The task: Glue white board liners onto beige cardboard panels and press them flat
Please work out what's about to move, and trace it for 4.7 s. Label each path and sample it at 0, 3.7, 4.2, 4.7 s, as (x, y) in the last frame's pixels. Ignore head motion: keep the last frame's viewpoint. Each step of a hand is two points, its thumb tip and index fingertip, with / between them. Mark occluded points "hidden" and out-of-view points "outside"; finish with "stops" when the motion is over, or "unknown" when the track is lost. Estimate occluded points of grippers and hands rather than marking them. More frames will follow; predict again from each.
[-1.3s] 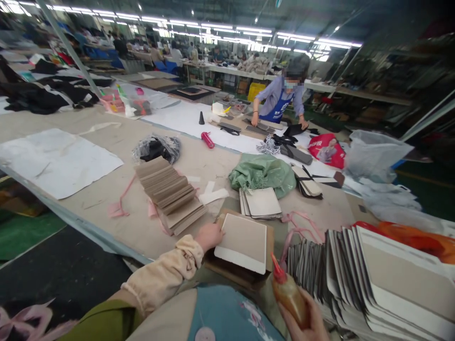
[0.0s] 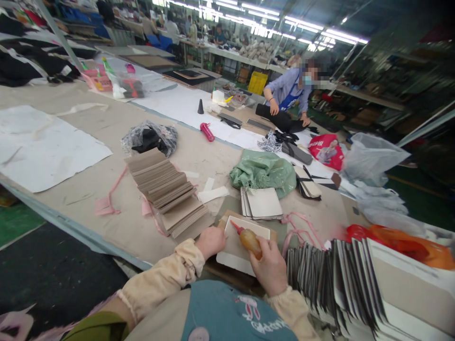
narrow white liner strip: (213, 194) (219, 192) (229, 201) (246, 219)
left hand: (227, 236)/(221, 238) (220, 194)/(218, 192) unknown

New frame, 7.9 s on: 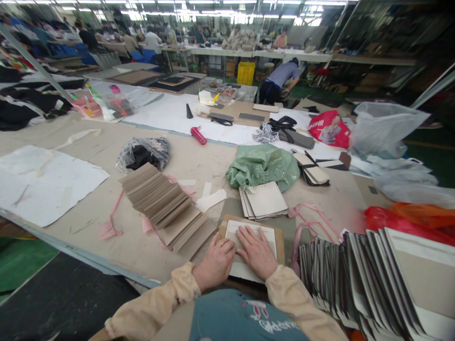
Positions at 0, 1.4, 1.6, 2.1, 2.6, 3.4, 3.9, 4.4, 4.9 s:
white board with beige panel: (248, 251) (248, 251) (248, 251) (248, 251) (248, 251) (252, 252) (251, 253) (264, 265) (302, 330)
narrow white liner strip: (250, 229) (250, 229) (250, 229) (250, 229) (250, 229) (252, 231) (251, 231) (269, 241) (311, 289)
left hand: (233, 258)/(239, 254) (233, 255)/(235, 252) (235, 255)/(236, 247) (238, 254)/(237, 236) (238, 254)/(237, 237) (236, 254)/(237, 237) (233, 254)/(236, 237) (237, 230)/(242, 222) (268, 267)/(273, 260)
right hand: (237, 250)/(236, 232) (253, 251)/(258, 234) (253, 251)/(258, 234) (254, 251)/(260, 233) (254, 251)/(262, 233) (272, 237)/(279, 228) (272, 233)/(271, 231) (304, 253)/(301, 247) (359, 315)/(334, 290)

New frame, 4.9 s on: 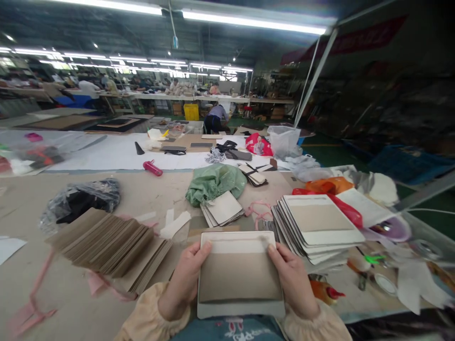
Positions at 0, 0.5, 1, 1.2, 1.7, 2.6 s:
white board with beige panel: (240, 274) (267, 297) (280, 302) (280, 301) (279, 305) (275, 298)
narrow white liner strip: (237, 242) (265, 255) (276, 258) (276, 259) (274, 262) (272, 260)
left hand: (212, 243)/(219, 240) (238, 270)/(242, 260) (256, 282)/(255, 273) (257, 283)/(255, 274) (254, 285)/(253, 273) (253, 282)/(255, 272)
right hand: (269, 248)/(262, 244) (298, 286)/(286, 264) (312, 294)/(298, 267) (311, 293)/(297, 267) (306, 294)/(294, 267) (306, 295)/(291, 280)

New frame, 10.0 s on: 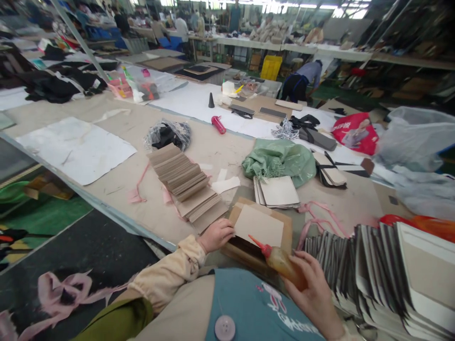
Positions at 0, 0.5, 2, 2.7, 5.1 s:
glue bottle with red nozzle: (284, 265) (270, 253) (271, 223) (304, 250) outside
plain beige cardboard panel: (259, 227) (259, 227) (259, 227) (259, 227) (266, 233)
left hand: (234, 236)/(236, 234) (230, 235)/(235, 235) (230, 234)/(235, 235) (231, 233)/(235, 235) (252, 246)/(279, 223)
right hand: (288, 275)/(290, 260) (274, 263)/(274, 248) (274, 229)/(277, 220) (305, 255)/(311, 249) outside

